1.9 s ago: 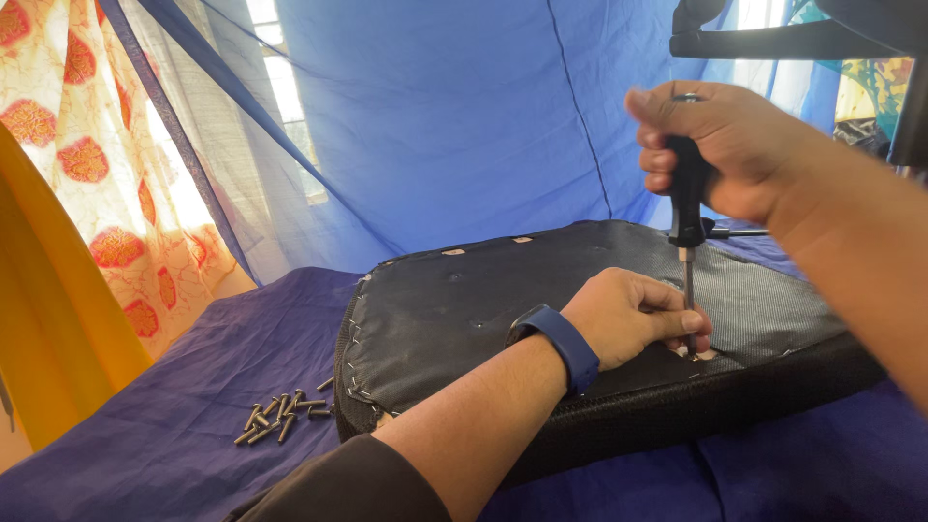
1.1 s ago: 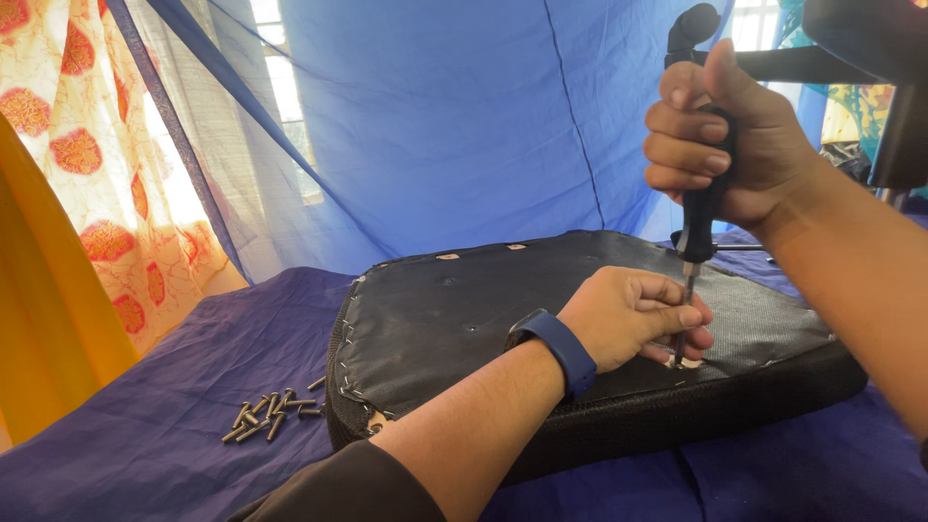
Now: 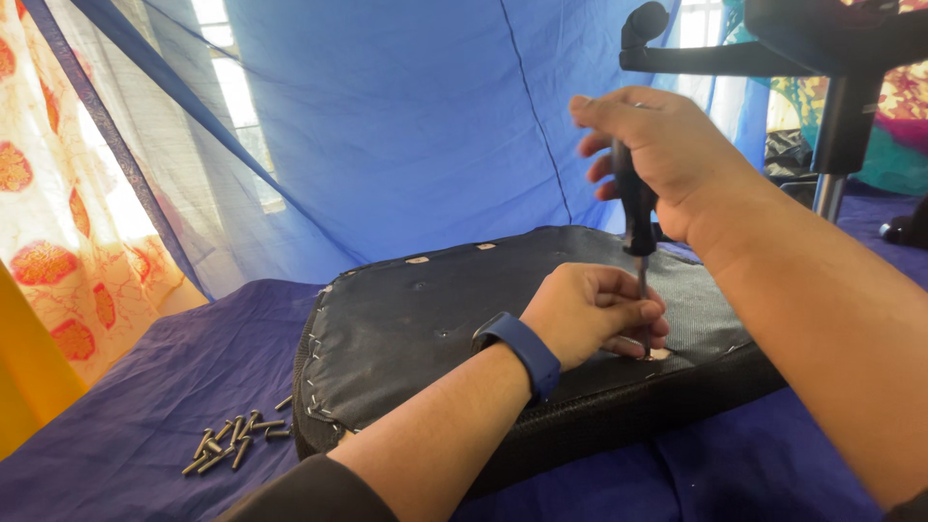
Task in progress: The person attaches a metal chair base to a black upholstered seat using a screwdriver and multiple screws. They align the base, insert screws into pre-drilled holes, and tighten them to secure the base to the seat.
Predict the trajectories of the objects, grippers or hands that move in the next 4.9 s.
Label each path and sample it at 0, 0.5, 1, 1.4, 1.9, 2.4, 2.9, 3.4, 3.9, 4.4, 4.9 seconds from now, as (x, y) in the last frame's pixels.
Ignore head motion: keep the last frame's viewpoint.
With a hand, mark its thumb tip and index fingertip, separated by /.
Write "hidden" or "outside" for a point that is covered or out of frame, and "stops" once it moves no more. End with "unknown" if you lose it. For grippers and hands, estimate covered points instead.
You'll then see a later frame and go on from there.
black-handled screwdriver: (638, 225) (640, 228) (630, 228) (614, 233) (639, 224) (632, 227) (633, 228) (644, 224) (634, 225) stops
left hand: (652, 304)/(658, 305) (657, 305)/(661, 301) (640, 306)/(647, 305) (640, 307)/(642, 312) (642, 310)/(648, 311) (640, 304)/(656, 304) (650, 292)/(654, 298) (655, 291)/(654, 296) (653, 287)/(657, 298) (633, 299)/(651, 296) (643, 301)/(659, 301)
right hand: (587, 110)/(596, 133) (603, 123)/(612, 137) (581, 143)/(577, 144) (583, 162)/(574, 149) (665, 150)/(618, 155) (649, 201)/(613, 193) (648, 209)/(615, 200) (661, 206)/(636, 194) (650, 198)/(627, 195) (646, 192)/(623, 197) (632, 197)/(607, 188)

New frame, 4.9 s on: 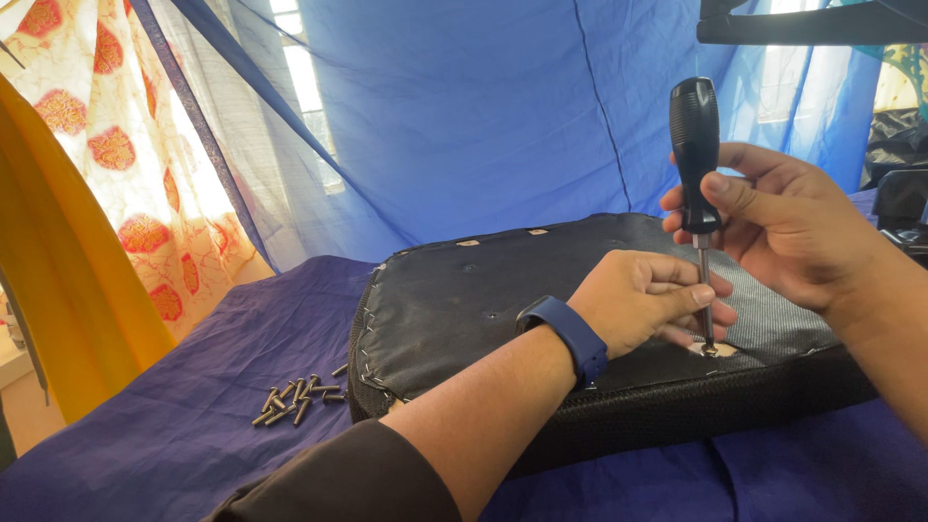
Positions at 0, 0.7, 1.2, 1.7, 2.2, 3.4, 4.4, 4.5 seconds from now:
black-handled screwdriver: (700, 209) (706, 206) (709, 203) (729, 197) (739, 199) (735, 202) (715, 203) (715, 204)
left hand: (713, 287)/(730, 288) (716, 294)/(708, 299) (716, 283)/(721, 286) (725, 276)/(728, 280) (733, 278)/(746, 271) (734, 301)/(744, 284) (723, 291)/(713, 298) (723, 288)/(719, 286)
right hand: (708, 176)/(680, 166) (733, 170)/(684, 171) (732, 180)/(697, 171) (748, 175)/(724, 170) (750, 191)/(736, 172) (726, 193)/(711, 178) (693, 193)/(668, 191) (694, 196)/(671, 185)

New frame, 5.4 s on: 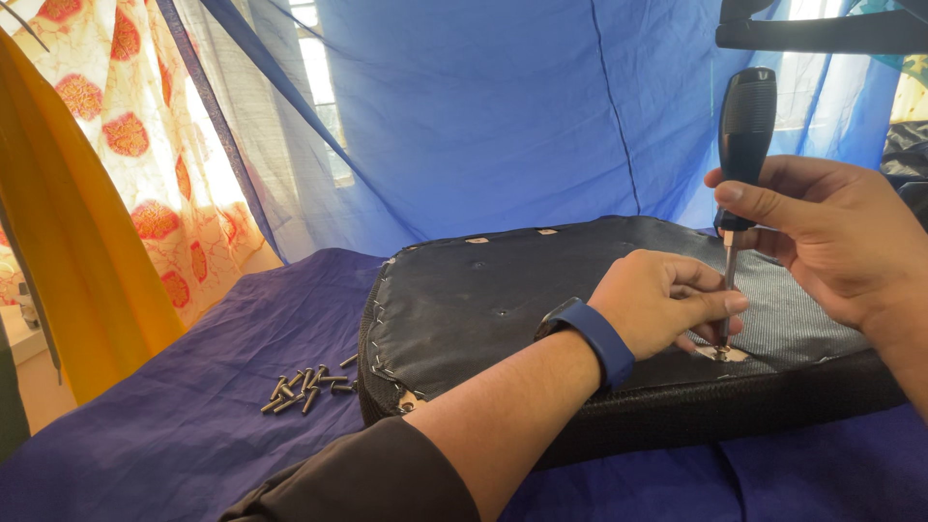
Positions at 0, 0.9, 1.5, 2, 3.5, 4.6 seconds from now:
black-handled screwdriver: (737, 206) (754, 204) (743, 203) (738, 202) (756, 201) (737, 198)
left hand: (739, 299)/(735, 303) (744, 293)/(739, 283) (743, 279)/(757, 280) (754, 283)/(756, 290) (747, 280)/(751, 275) (736, 276)/(738, 279)
right hand: (734, 188)/(723, 191) (755, 196)/(738, 182) (760, 199)/(735, 180) (759, 198)/(729, 176) (756, 205)/(745, 161) (753, 179)/(751, 160)

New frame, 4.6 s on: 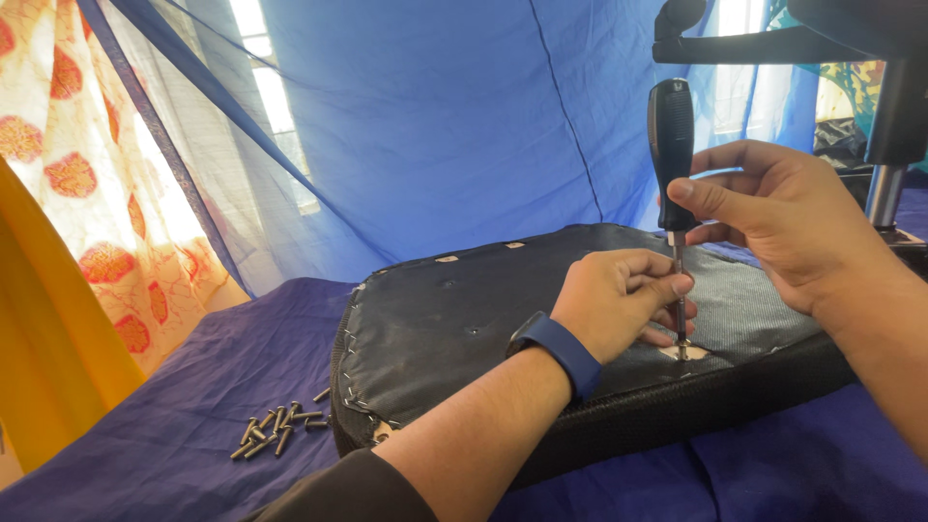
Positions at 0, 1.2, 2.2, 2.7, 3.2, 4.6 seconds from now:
black-handled screwdriver: (676, 207) (702, 207) (691, 207) (686, 203) (690, 205) (699, 206)
left hand: (681, 281)/(685, 283) (684, 303)/(691, 296) (686, 287)/(698, 299) (696, 290)/(704, 304) (682, 273)/(701, 270) (698, 313)/(690, 307)
right hand: (686, 190)/(685, 171) (686, 201)/(684, 196) (686, 201)/(689, 184) (689, 199)/(700, 165) (706, 200)/(680, 207) (683, 208)/(683, 203)

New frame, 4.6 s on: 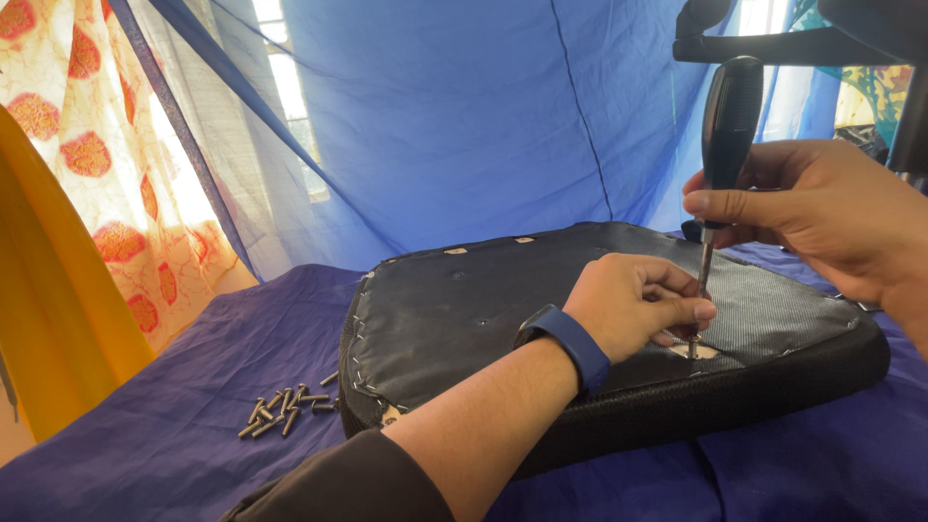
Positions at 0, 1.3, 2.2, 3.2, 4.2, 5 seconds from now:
black-handled screwdriver: (716, 200) (719, 200) (699, 198) (693, 200) (687, 198) (724, 188)
left hand: (710, 308)/(702, 302) (714, 299)/(705, 305) (707, 291)/(707, 290) (693, 299)/(701, 290) (704, 306)/(703, 302) (709, 314)/(707, 310)
right hand: (700, 202)/(699, 198) (716, 169)/(702, 158) (703, 173)/(682, 170) (695, 193)/(672, 160) (694, 172)/(676, 169) (694, 190)/(703, 152)

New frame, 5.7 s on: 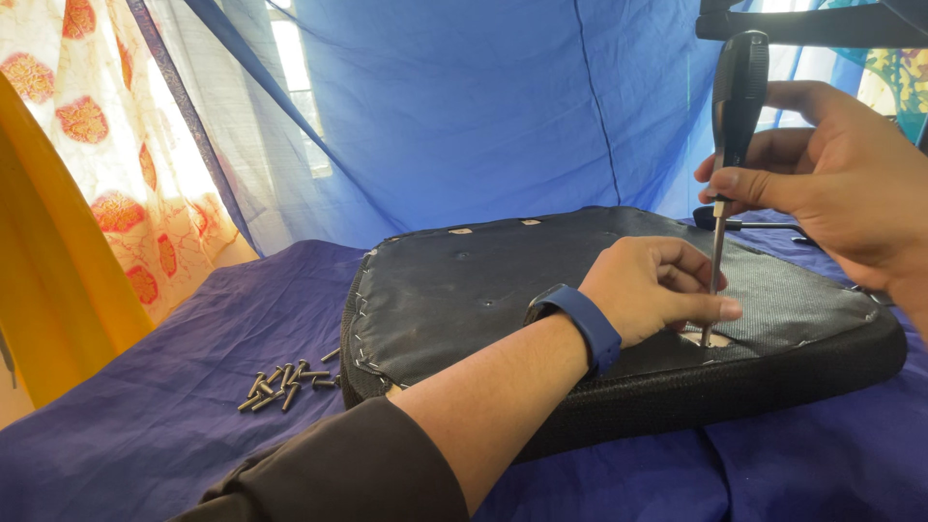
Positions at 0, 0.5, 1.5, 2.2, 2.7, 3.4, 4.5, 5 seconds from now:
black-handled screwdriver: (725, 178) (739, 175) (791, 175) (742, 242) (730, 249) (719, 250) (720, 248) (726, 244)
metal screw: (705, 338) (707, 333) (712, 322) (711, 320) (702, 322) (700, 320) (711, 320) (712, 314)
left hand: (727, 310)/(714, 289) (732, 331)/(727, 287) (737, 356)/(721, 313) (717, 344)/(717, 317) (718, 345)/(733, 310) (712, 347)/(701, 320) (719, 347)/(714, 312) (733, 341)/(719, 316)
right hand: (728, 175)/(743, 109) (714, 161)/(710, 133) (798, 146)/(781, 131) (713, 212)/(723, 225) (699, 221)/(711, 234) (693, 226)/(702, 239) (692, 224)/(699, 235) (701, 219)/(706, 230)

